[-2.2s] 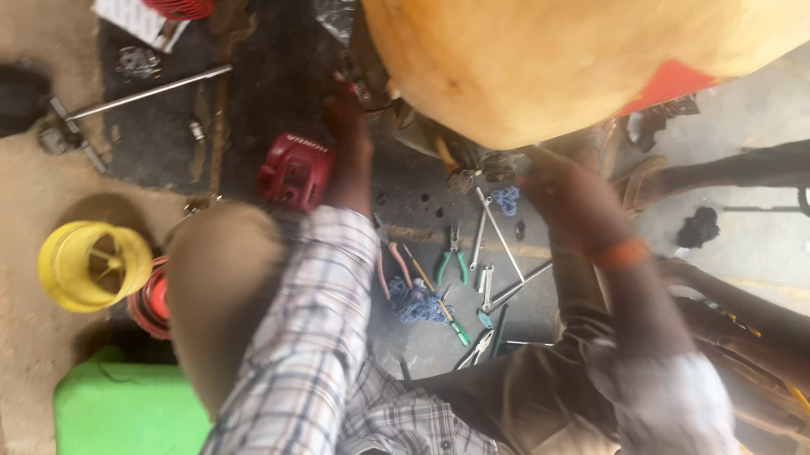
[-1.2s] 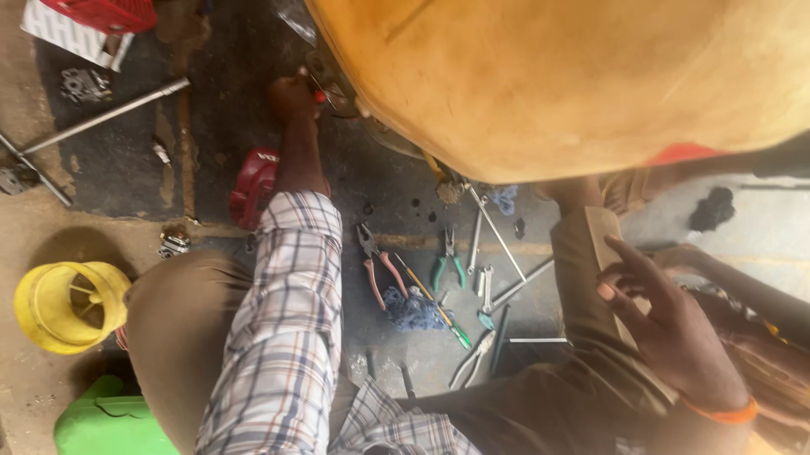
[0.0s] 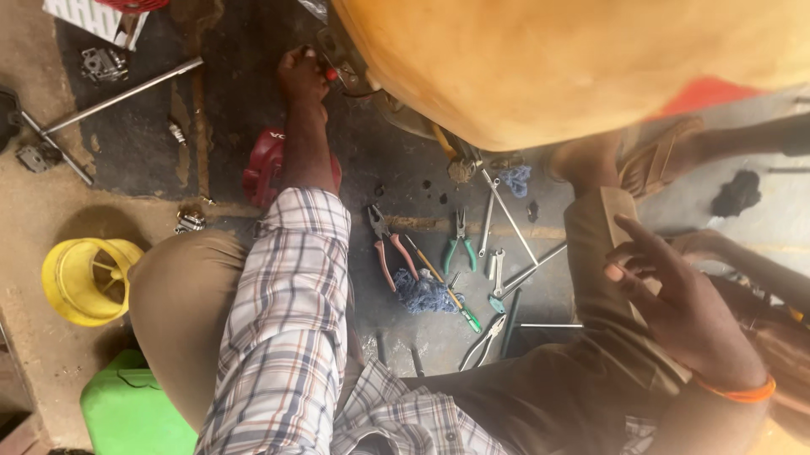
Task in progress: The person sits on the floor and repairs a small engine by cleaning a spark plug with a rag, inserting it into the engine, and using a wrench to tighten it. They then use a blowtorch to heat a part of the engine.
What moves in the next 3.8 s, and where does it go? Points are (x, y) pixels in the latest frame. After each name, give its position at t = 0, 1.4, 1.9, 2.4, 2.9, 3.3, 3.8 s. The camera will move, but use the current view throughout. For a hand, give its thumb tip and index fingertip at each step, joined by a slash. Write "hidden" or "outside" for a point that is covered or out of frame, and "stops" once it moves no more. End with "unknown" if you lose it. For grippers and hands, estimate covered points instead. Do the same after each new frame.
left hand: (311, 49)/(313, 49) (301, 55)/(293, 48) (437, 98)/(429, 90) (444, 84)/(427, 77) (453, 93)/(432, 80) (455, 88)/(432, 80) (454, 85)/(428, 75)
right hand: (615, 282)/(623, 224) (609, 277)/(625, 218) (598, 288)/(610, 228) (602, 288)/(616, 233) (595, 286)/(606, 233) stops

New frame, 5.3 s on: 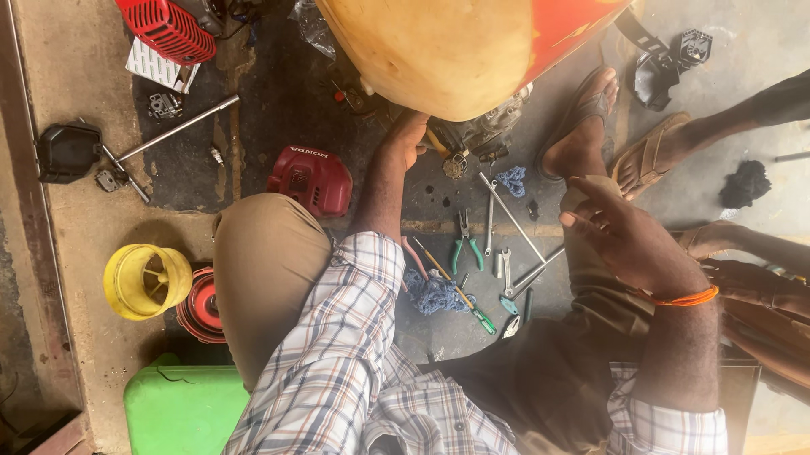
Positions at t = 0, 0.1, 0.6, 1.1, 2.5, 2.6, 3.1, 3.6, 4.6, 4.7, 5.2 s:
small silver spanner: (508, 270) (508, 270) (508, 270) (508, 270) (504, 265) (507, 250) (464, 164) (401, 115) (395, 113) (397, 114) hidden
left hand: (434, 96)/(417, 95) (435, 97)/(418, 96) (435, 99)/(421, 98) (439, 96)/(424, 95) (449, 149)/(453, 164) (478, 171)/(469, 183) (449, 144)/(448, 147) (390, 115)/(393, 112) (378, 111)/(388, 107) (377, 112)/(386, 107) (376, 106)/(386, 100)
right hand: (565, 225)/(572, 182) (563, 225)/(570, 181) (561, 224)/(569, 180) (530, 231)/(541, 202) (494, 264)/(507, 254) (493, 247)/(505, 240) (481, 193)/(484, 160) (492, 196)/(502, 157) (415, 133)/(426, 127) stops

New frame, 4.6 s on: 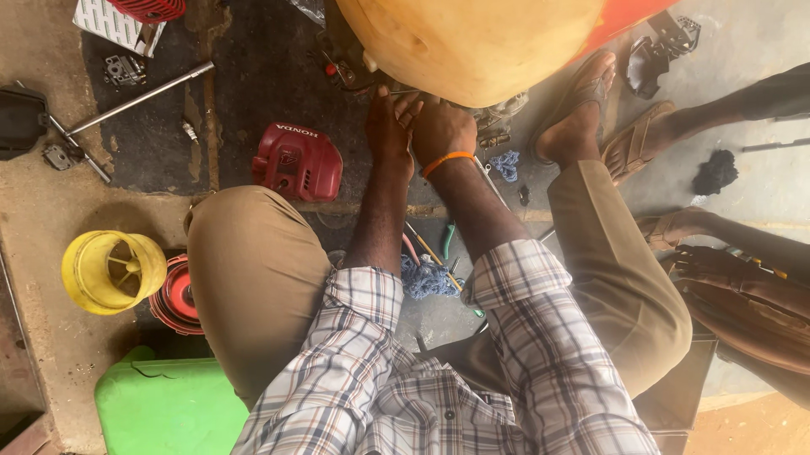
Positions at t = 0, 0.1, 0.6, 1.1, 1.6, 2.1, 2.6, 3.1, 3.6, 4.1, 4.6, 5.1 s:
small silver spanner: (402, 94) (404, 95) hidden hidden hidden hidden (419, 125) (423, 125) hidden hidden hidden hidden
left hand: (382, 90)/(389, 85) (380, 90)/(387, 84) (381, 84)/(388, 76) (382, 93)/(388, 87) (384, 99)/(390, 94) (414, 104)/(420, 91) (387, 100)/(370, 94) (389, 99)/(382, 89) (403, 93)/(391, 89) (395, 89)/(397, 94) (391, 87)/(389, 84) (384, 95)/(378, 83)
right hand: (421, 116)/(433, 110) (419, 118)/(430, 114) (417, 113)/(429, 107) (420, 117)/(428, 115) (422, 124)/(431, 116) (422, 125)/(426, 124) (420, 149)/(440, 96) (420, 140)/(442, 91) (423, 125)/(438, 112) (430, 125)/(438, 115) (425, 115)/(433, 118) (423, 127)/(432, 125)

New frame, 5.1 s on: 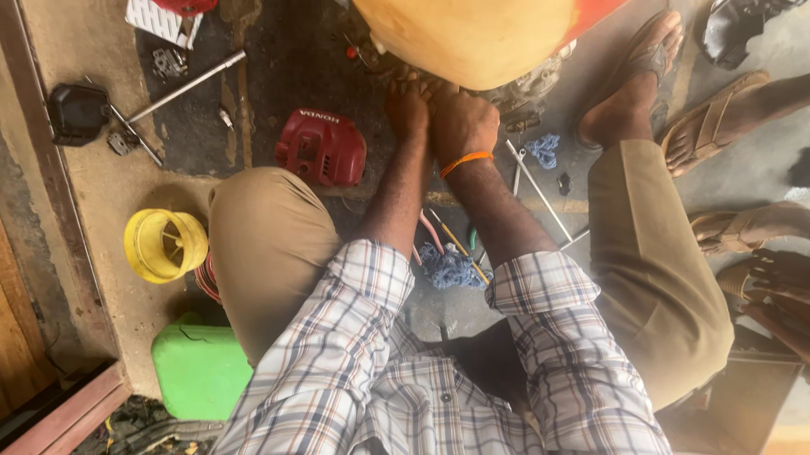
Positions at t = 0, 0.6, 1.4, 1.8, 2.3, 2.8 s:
left hand: (410, 71)/(406, 59) (404, 74)/(407, 66) (397, 71)/(400, 61) (396, 70)/(402, 58) (408, 71)/(413, 67) (442, 135)/(443, 137)
right hand: (444, 103)/(454, 101) (446, 102)/(450, 103) (445, 96)/(449, 96) (447, 104)/(448, 107) (447, 104)/(455, 90) (463, 196)/(482, 167)

